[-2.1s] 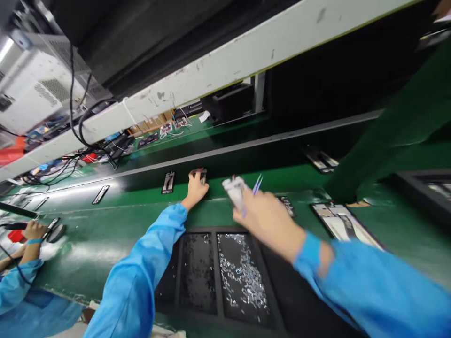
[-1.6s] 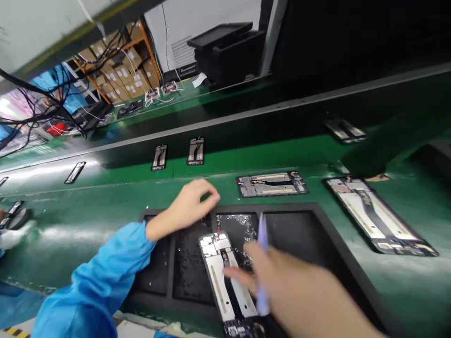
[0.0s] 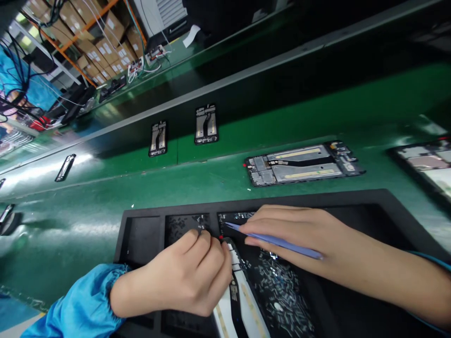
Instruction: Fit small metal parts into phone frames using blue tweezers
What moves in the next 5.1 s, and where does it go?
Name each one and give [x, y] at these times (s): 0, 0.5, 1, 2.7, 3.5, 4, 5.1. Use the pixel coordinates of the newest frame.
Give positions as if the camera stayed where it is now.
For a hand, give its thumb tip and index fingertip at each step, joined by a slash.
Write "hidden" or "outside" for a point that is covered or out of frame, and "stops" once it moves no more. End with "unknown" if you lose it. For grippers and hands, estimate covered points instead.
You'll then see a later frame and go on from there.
blue tweezers: [275, 241] [269, 258] [226, 230] [222, 207] [212, 218] [214, 203] [209, 209]
phone frame with black flex cable: [236, 300] [232, 305] [246, 305] [249, 302] [243, 299] [214, 297] [207, 306]
left hand: [222, 269]/[228, 250] [215, 237]/[218, 244] outside outside/[276, 337] outside/[273, 333] [215, 334]/[230, 324] [191, 249]/[194, 245]
right hand: [253, 243]/[240, 243] [253, 247]/[235, 248] [185, 245]/[208, 252] [205, 217]/[203, 223] [196, 227]/[194, 233] [196, 215]/[200, 212] [186, 214]/[213, 209]

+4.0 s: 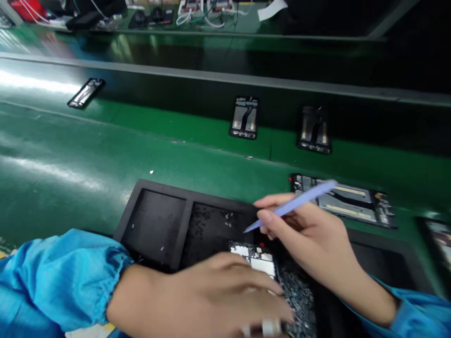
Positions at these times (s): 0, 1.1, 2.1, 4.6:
blue tweezers: [290, 206] [288, 212] [286, 218] [299, 312]
phone frame with black flex cable: [256, 299] [263, 311] [264, 300] [244, 98]
phone frame with black flex cable: [245, 117] [245, 117] [245, 117] outside
left hand: [262, 337]/[277, 330] [241, 244]/[245, 241] [234, 269]/[240, 250] [264, 123]/[262, 112]
right hand: [254, 210]/[256, 208] [265, 208]/[276, 211] [255, 220]/[268, 227] [273, 300]/[281, 291]

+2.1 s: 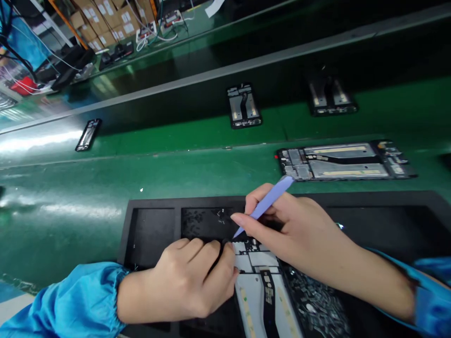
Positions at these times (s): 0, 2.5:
blue tweezers: [264, 206] [296, 307]
phone frame with black flex cable: [265, 299] [198, 101]
phone frame with black flex cable: [244, 105] outside
left hand: [231, 271]/[232, 249] [224, 117]/[221, 106]
right hand: [235, 215]/[249, 219] [261, 298]/[276, 285]

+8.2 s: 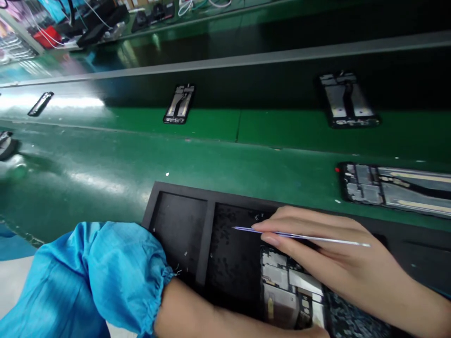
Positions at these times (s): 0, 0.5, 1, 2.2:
blue tweezers: [302, 237] [326, 206] [334, 211] [337, 218]
phone frame with black flex cable: hidden hidden outside [299, 315]
right hand: [266, 232]/[255, 234] [289, 206]/[286, 214] [327, 200]/[326, 209] [311, 219]/[317, 218]

